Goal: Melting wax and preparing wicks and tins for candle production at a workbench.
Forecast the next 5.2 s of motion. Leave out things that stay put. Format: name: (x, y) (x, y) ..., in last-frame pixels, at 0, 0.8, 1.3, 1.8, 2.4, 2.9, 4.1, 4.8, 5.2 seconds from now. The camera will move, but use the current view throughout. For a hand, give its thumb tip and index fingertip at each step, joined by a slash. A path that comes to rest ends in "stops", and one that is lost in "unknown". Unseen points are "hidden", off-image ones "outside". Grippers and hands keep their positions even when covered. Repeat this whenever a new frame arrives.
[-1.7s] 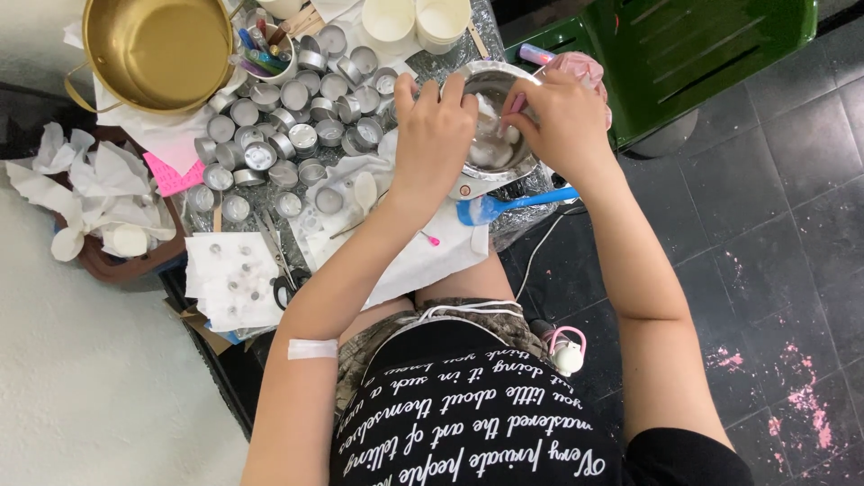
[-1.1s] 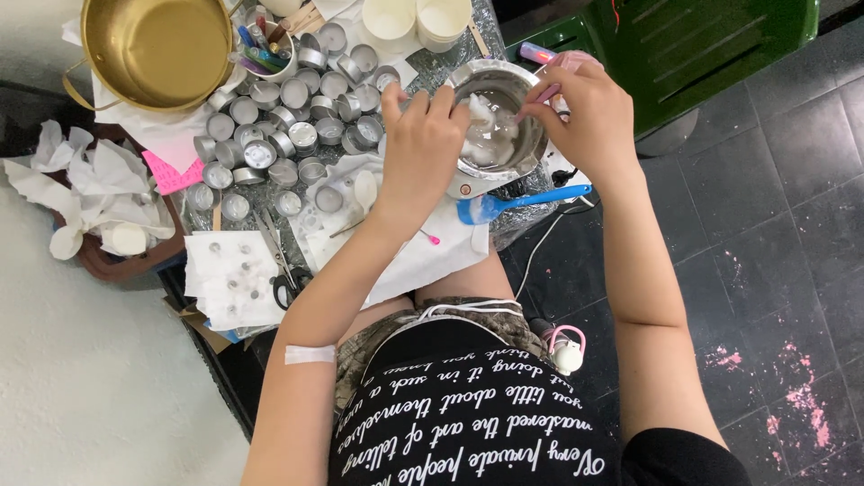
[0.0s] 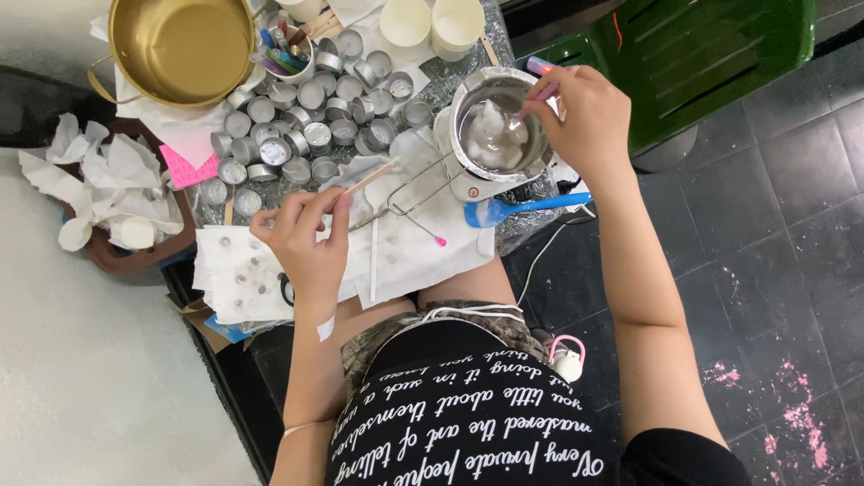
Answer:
wooden stir stick: (370, 178) (363, 192) (347, 203) (333, 217) (294, 237) (189, 300) (185, 270) (424, 129) (468, 115)
pink tweezers: (537, 99) (533, 94) (554, 93) (558, 97) (512, 103) (246, 212) (363, 241) (540, 128) (532, 99)
small metal wick tab: hidden hidden (528, 109) (524, 110) (464, 117) (229, 245) hidden hidden hidden
left hand: (349, 194)/(344, 192) (343, 209)/(337, 207) (328, 222)/(322, 219) (316, 238)/(310, 236) (279, 257)/(275, 257) (183, 318)/(180, 323) (178, 291)/(176, 295) (408, 138)/(400, 138) (448, 123)/(452, 125)
right hand: (522, 102)/(536, 94) (524, 94)/(536, 90) (546, 91)/(557, 88) (541, 100)/(550, 95) (500, 102)/(513, 101) (237, 222)/(242, 214) (365, 241)/(373, 236) (521, 138)/(532, 123) (515, 107)/(526, 97)

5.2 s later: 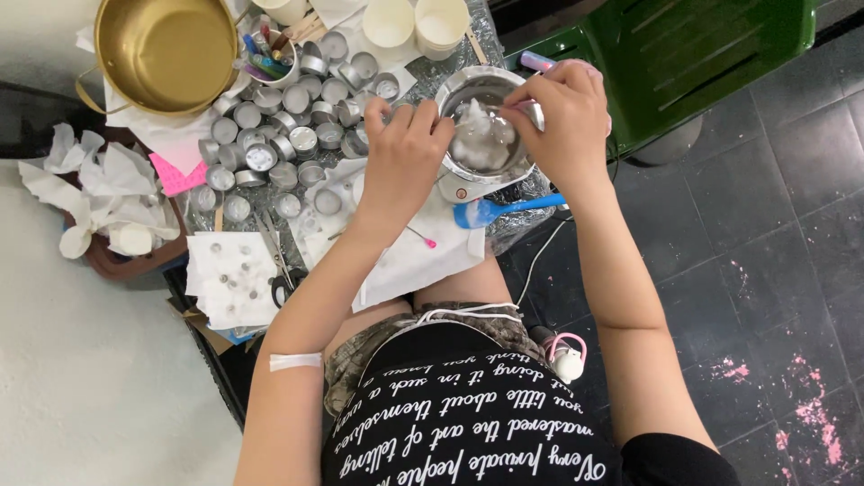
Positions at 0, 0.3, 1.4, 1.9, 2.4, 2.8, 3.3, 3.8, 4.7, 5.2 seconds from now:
wooden stir stick: (456, 123) (459, 127) (452, 158) (455, 173) (451, 170) (438, 165) (430, 145) (425, 146) (439, 161) (433, 159)
pink tweezers: (521, 105) (544, 121) (545, 207) (505, 223) (486, 227) (528, 221) (503, 96) (508, 121) (520, 121) (532, 106)
left hand: (436, 132)/(440, 134) (442, 135)/(444, 136) (432, 172)/(426, 171) (432, 184)/(427, 178) (431, 183)/(425, 176) (417, 179)/(413, 173) (410, 158)/(405, 160) (407, 158)/(404, 158) (417, 178)/(412, 172) (410, 176)/(405, 172)
right hand: (504, 113)/(515, 103) (522, 122)/(539, 114) (560, 201)/(567, 203) (501, 222)/(510, 218) (481, 228)/(490, 229) (515, 222)/(523, 220) (491, 100)/(503, 94) (493, 126)/(504, 122) (502, 127)/(516, 118) (514, 112)/(530, 105)

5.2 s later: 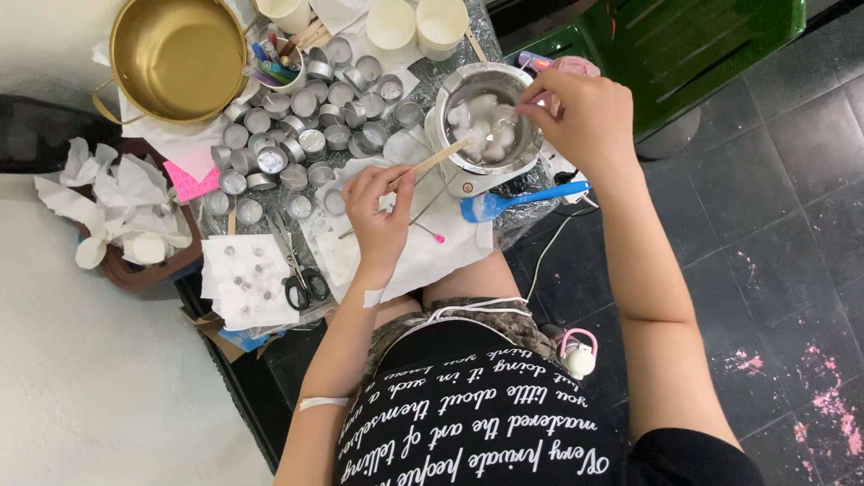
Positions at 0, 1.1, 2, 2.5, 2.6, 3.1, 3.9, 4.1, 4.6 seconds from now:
wooden stir stick: (436, 158) (437, 159) (434, 135) (447, 121) stops
pink tweezers: (532, 103) (521, 119) (528, 102) (489, 122) (485, 124) (478, 118) (494, 117) (480, 120) (509, 100)
left hand: (413, 175)/(409, 172) (415, 176)/(412, 173) (413, 147)/(409, 145) (437, 125)/(428, 128) stops
right hand: (514, 109)/(530, 102) (509, 128)/(518, 117) (517, 110)/(529, 102) (473, 136)/(485, 121) (472, 138)/(483, 124) (469, 128)/(477, 118) (479, 128)/(493, 114) (468, 131)/(479, 120) (496, 106)/(510, 101)

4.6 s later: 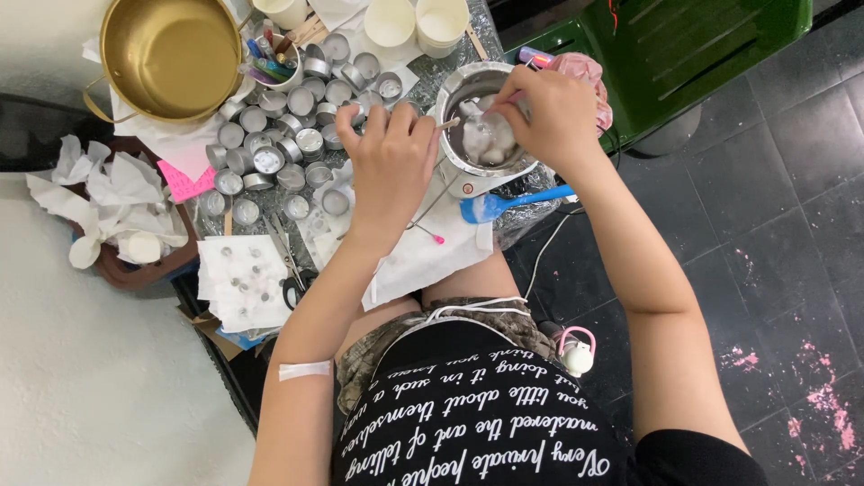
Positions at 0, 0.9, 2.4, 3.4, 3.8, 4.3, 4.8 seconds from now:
wooden stir stick: (447, 126) (482, 123) (462, 120) (456, 140) (442, 160) (434, 179) (441, 160)
pink tweezers: (508, 100) (553, 111) (518, 104) (512, 92) (500, 93) (495, 95) (514, 93)
left hand: (437, 129)/(427, 130) (471, 128)/(464, 127) (449, 124)/(446, 125) (443, 151)/(441, 149) (423, 178)/(418, 176) (418, 194)/(412, 194) (424, 174)/(421, 174)
right hand: (494, 107)/(508, 102) (539, 113)/(556, 109) (505, 108)/(521, 104) (503, 89)/(518, 87) (492, 92)/(506, 90) (488, 99)/(498, 94) (509, 93)/(520, 87)

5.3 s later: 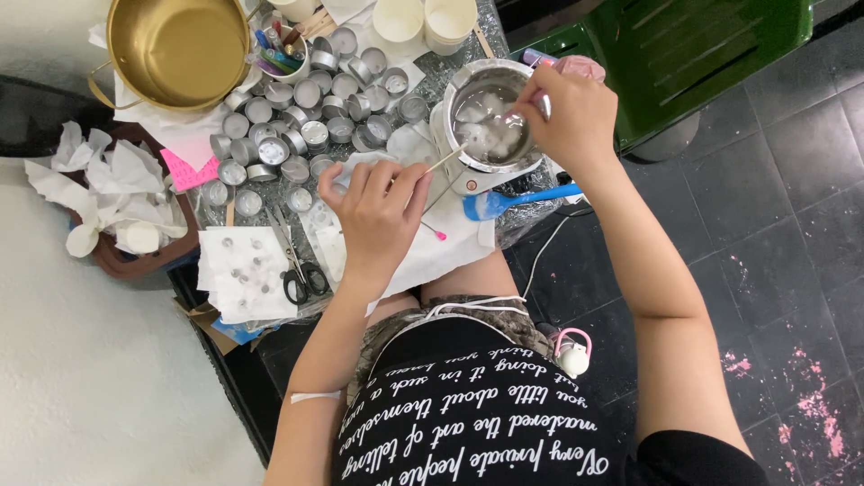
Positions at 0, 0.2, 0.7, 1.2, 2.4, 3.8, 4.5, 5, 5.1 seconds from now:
wooden stir stick: (444, 159) (441, 163) (438, 166) (425, 168) (424, 172) (459, 138) (480, 102) (475, 121) (479, 130)
pink tweezers: (521, 107) (525, 105) (565, 93) (554, 85) (512, 108) (556, 95) (562, 112) (534, 113) (527, 114)
left hand: (426, 175)/(421, 175) (421, 181)/(418, 180) (419, 181)/(416, 180) (407, 184)/(402, 184) (405, 189)/(400, 190) (443, 144)/(440, 142) (461, 106)/(463, 109) (451, 130)/(454, 129) (455, 140)/(460, 140)
right hand: (516, 102)/(531, 100) (512, 103)/(532, 98) (560, 90)/(576, 91) (544, 85)/(562, 82) (511, 112)/(518, 109) (558, 97)/(563, 85) (556, 118)/(562, 104) (522, 120)/(529, 110) (520, 119)/(525, 113)

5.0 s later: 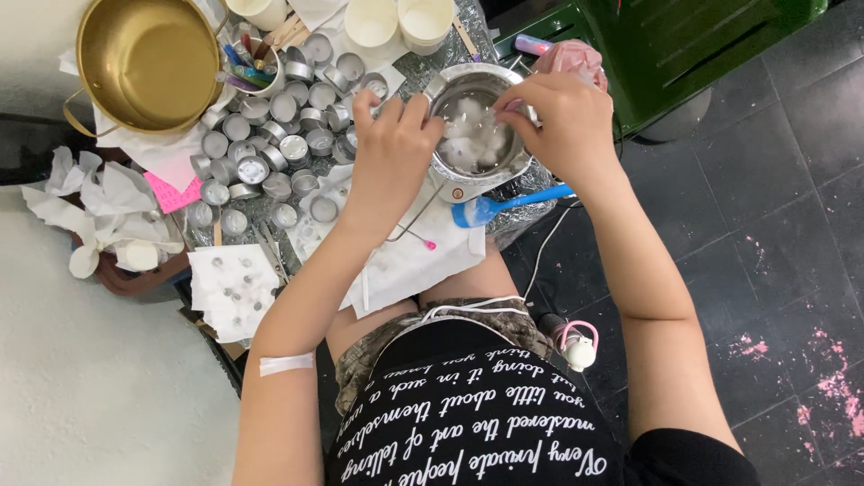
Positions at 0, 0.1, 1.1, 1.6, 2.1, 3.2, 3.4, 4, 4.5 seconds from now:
wooden stir stick: (451, 120) (455, 129) (458, 135) (458, 136) (453, 132) (456, 130) (452, 127) (460, 119) (452, 137)
pink tweezers: (510, 108) (503, 109) (512, 99) (501, 97) (508, 109) (493, 103) (503, 90) (510, 108) (503, 98)
left hand: (427, 132)/(430, 131) (431, 142)/(437, 141) (434, 145)/(442, 140) (434, 146)/(444, 143) (431, 139)/(437, 138) (436, 138)/(438, 138) (438, 136)/(444, 139) (442, 125)/(444, 128) (435, 153)/(435, 146)
right hand: (499, 116)/(505, 105) (497, 115)/(501, 108) (502, 111)/(504, 103) (492, 108)/(496, 98) (499, 117)/(502, 107) (487, 115)/(490, 106) (494, 99)/(499, 90) (501, 117)/(505, 110) (498, 103)/(500, 95)

